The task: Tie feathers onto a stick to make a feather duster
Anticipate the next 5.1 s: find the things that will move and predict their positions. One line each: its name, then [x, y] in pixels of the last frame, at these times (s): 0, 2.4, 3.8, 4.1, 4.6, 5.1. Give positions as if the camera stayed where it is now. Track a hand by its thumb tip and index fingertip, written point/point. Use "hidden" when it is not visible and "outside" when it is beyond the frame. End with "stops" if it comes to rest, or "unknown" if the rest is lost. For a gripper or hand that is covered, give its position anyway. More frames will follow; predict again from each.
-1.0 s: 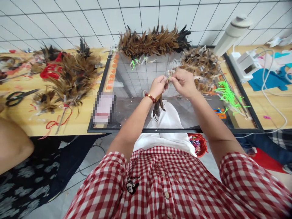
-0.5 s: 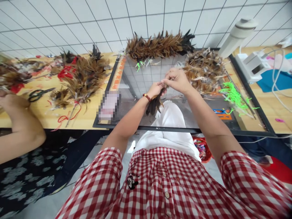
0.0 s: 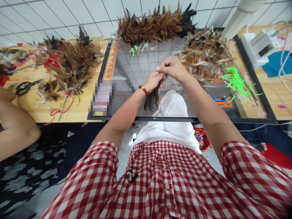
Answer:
dark feather bundle tied with green string: [153, 95] [167, 88] [166, 90] [165, 88] [162, 89] [159, 89]
left hand: [167, 73]/[165, 78] [162, 71]/[157, 72] [158, 70]/[157, 71] [159, 69]/[157, 70] [160, 71]/[159, 73] [157, 69]/[153, 71]

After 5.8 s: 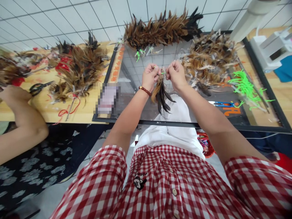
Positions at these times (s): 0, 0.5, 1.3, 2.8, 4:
left hand: [161, 63]/[157, 67] [161, 65]/[156, 71] [166, 74]/[164, 76] [164, 67]/[160, 75] [168, 74]/[163, 77]
right hand: [165, 60]/[170, 67] [166, 65]/[166, 70] [162, 69]/[164, 72] [165, 68]/[167, 75] [163, 74]/[162, 72]

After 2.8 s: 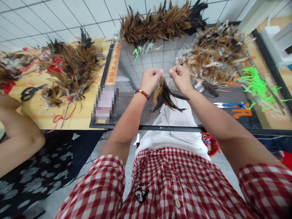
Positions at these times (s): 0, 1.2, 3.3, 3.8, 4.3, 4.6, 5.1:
dark feather bundle tied with green string: [164, 95] [164, 98] [171, 94] [172, 95] [170, 97] stops
left hand: [166, 67]/[162, 75] [171, 75]/[165, 77] [165, 80]/[164, 78] stops
right hand: [167, 68]/[169, 75] [166, 74]/[164, 72] [162, 78]/[165, 80] [162, 77]/[165, 79] [163, 79]/[167, 81] [163, 76]/[166, 79] [165, 73]/[168, 76]

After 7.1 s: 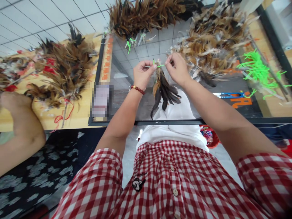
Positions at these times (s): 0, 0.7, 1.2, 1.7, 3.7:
dark feather bundle tied with green string: [162, 87] [161, 91] [160, 91] [171, 84] [167, 86]
left hand: [159, 63]/[154, 68] [164, 67]/[158, 69] [162, 64]/[158, 67] [161, 69]/[154, 72] [160, 72]/[156, 68]
right hand: [161, 61]/[167, 64] [155, 68]/[160, 69] [157, 65]/[163, 69] [162, 66]/[166, 71] [161, 59]/[167, 66]

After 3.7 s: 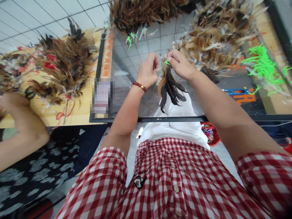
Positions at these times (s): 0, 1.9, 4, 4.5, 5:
dark feather bundle tied with green string: [169, 83] [127, 2] [138, 55] [139, 49] [135, 49]
left hand: [161, 69]/[158, 64] [125, 36]/[125, 29] [117, 7]/[121, 12] [140, 43]/[126, 37] [117, 41]/[112, 35]

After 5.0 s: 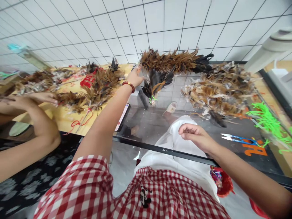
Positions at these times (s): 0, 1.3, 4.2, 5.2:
dark feather bundle tied with green string: [155, 83] [158, 78] [146, 74] [149, 75]
left hand: [144, 77]/[141, 72] [154, 84]/[147, 80] [136, 79]/[133, 75] [151, 84]/[144, 80]
right hand: [180, 136]/[180, 134] [178, 142]/[177, 141] [178, 146]/[177, 148] [179, 143]/[179, 147]

